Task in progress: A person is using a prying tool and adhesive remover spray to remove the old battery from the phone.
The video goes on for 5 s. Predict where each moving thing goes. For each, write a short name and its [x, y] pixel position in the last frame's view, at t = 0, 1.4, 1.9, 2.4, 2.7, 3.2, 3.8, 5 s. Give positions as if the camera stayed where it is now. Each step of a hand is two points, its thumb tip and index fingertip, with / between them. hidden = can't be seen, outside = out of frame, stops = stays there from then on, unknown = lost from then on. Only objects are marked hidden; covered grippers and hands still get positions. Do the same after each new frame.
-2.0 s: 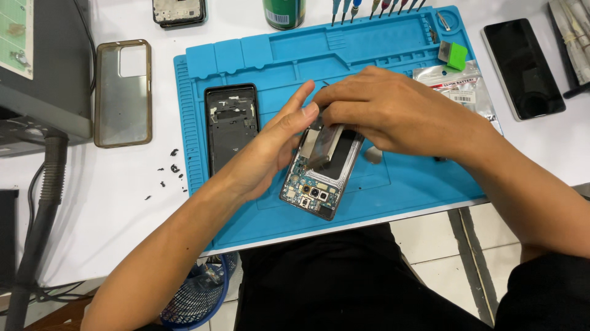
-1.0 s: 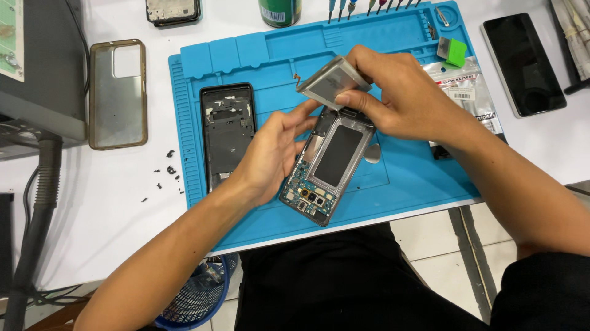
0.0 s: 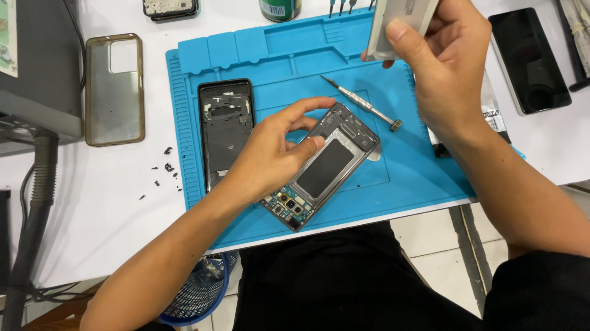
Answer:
old silver-white phone battery: [400, 26] [351, 51] [273, 50] [275, 59] [269, 56] stops
opened phone with exposed circuit board: [319, 166] [334, 184] stops
silver plastic battery pouch: [481, 112] [481, 112] [481, 112] [481, 112] [481, 112] [470, 106] [501, 107] [324, 82]
left hand: [322, 137]/[336, 105] [286, 81]/[297, 72] [195, 25]/[212, 25] [238, 57]/[244, 45] [302, 112]/[313, 105] [325, 131]/[342, 120] [329, 134]/[345, 122] [301, 96]/[288, 112]
right hand: [393, 25]/[396, 9] [348, 70]/[345, 43] [266, 64]/[276, 46] [304, 58]/[307, 35] [447, 48]/[451, 77] [474, 97]/[505, 96] [517, 100]/[517, 102] [324, 27]/[334, 25]

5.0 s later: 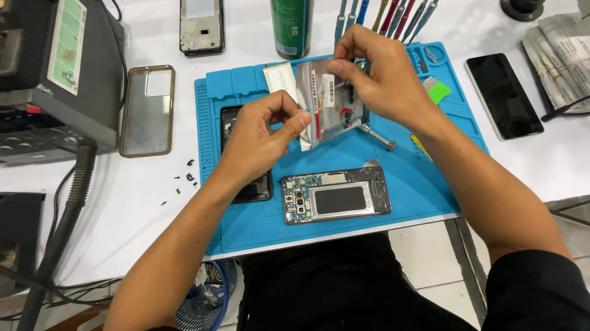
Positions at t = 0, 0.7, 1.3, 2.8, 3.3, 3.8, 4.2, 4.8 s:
silver plastic battery pouch: [332, 99] [320, 106] [329, 106] [331, 98] [333, 89] [350, 85] [360, 88] [362, 92]
left hand: [311, 114]/[300, 127] [312, 115]/[303, 128] [326, 123]/[317, 133] [315, 121]/[314, 109] [314, 120]/[308, 135] [315, 121]/[312, 127] [322, 127]/[318, 119] [323, 128]/[333, 110]
right hand: [331, 63]/[338, 62] [312, 101]/[319, 101] [314, 113]/[314, 116] [320, 109]/[322, 117] [308, 120]/[326, 126] [317, 113]/[328, 129] [321, 118]/[332, 134] [319, 118]/[331, 137]

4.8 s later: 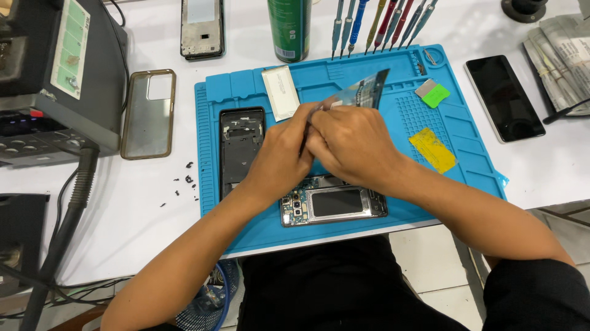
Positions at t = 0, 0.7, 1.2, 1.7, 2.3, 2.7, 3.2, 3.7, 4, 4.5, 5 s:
silver plastic battery pouch: [355, 96] [307, 84] [305, 82] [304, 83] [299, 82] [340, 62] [392, 89] stops
new grey battery with yellow dot sticker: hidden [314, 95] [310, 92] [301, 93] [295, 91] [274, 86] [312, 119] [323, 149] [330, 166] [340, 155] [340, 157]
left hand: [317, 131]/[327, 114] [282, 101]/[288, 92] [270, 95]/[257, 103] [277, 94]/[281, 84] [274, 93]/[278, 93] [242, 75]/[248, 94] [286, 102]/[288, 112] [320, 136]/[312, 135] [322, 142]/[323, 147] [334, 152]/[335, 142] [334, 156]/[328, 155]
right hand: [313, 121]/[325, 140] [349, 62]/[338, 74] [349, 56]/[358, 83] [341, 76]/[341, 70] [339, 73]/[354, 87] [380, 48]/[375, 45] [427, 42]/[435, 30] [336, 161]/[331, 157] [339, 171]/[334, 173] [352, 162]/[342, 158] [346, 162]/[342, 157]

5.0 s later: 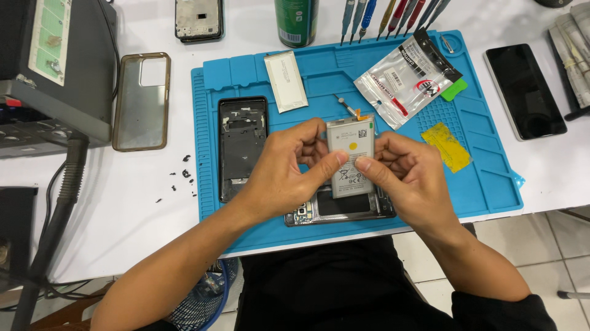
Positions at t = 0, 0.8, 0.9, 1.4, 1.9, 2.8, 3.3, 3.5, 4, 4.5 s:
opened phone with exposed circuit board: [339, 200] [339, 200] [339, 200] [339, 200] [339, 200] [337, 197] [343, 188] [343, 186] [345, 180] [349, 180]
new grey battery with yellow dot sticker: [351, 155] [346, 146] [349, 150] [355, 155] [361, 150] [385, 173] [369, 194] [362, 194] [362, 187] [365, 193]
left hand: [346, 156]/[339, 153] [343, 148]/[327, 150] [346, 153]/[329, 155] [346, 155]/[336, 156] [359, 161]/[344, 157] [309, 228]/[305, 166] [311, 216]/[310, 140] [310, 202]/[302, 138] [316, 177]/[320, 148] [307, 179]/[323, 145]
right hand: [357, 161]/[352, 155] [352, 159]/[360, 135] [356, 158]/[363, 147] [362, 159]/[374, 159] [350, 170]/[360, 125] [379, 193]/[388, 151] [370, 215]/[366, 169] [363, 216]/[359, 170] [363, 210]/[363, 162] [365, 213]/[368, 166]

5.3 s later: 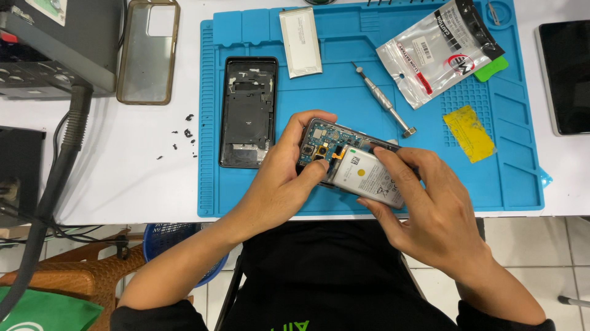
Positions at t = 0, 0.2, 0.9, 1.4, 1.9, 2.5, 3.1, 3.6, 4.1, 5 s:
opened phone with exposed circuit board: [355, 162] [356, 164] [356, 163] [358, 166] [360, 168] [360, 170] [362, 170] [371, 174] [376, 176] [373, 179]
new grey battery with yellow dot sticker: [370, 177] [371, 180] [366, 177] [368, 180] [369, 183] [369, 185] [369, 186] [371, 196] stops
left hand: [321, 163]/[334, 121] [321, 163]/[334, 122] [324, 164]/[336, 121] [335, 161]/[337, 127] [335, 163]/[338, 131] [335, 167]/[337, 133] [335, 165]/[337, 134] [339, 179]/[342, 147] [337, 187]/[340, 166] [337, 188]/[343, 168]
right hand: [363, 197]/[381, 152] [366, 199]/[383, 154] [358, 196]/[375, 152] [360, 196]/[379, 156] [361, 197]/[381, 163] [362, 198]/[381, 163] [363, 199]/[381, 165] [368, 202]/[387, 181] [372, 197]/[386, 191] [371, 200]/[386, 194]

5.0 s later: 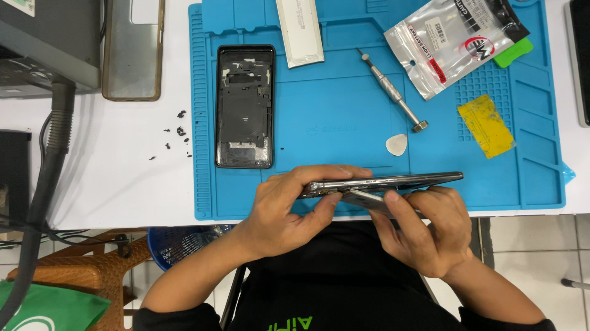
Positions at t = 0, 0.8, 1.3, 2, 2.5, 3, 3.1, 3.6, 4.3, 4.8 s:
left hand: [340, 194]/[346, 173] [339, 193]/[347, 169] [340, 192]/[347, 167] [341, 193]/[348, 171] [338, 187]/[342, 167] [338, 186]/[343, 156] [339, 186]/[344, 156] [341, 185]/[345, 161] [340, 188]/[344, 166] [340, 187]/[343, 167]

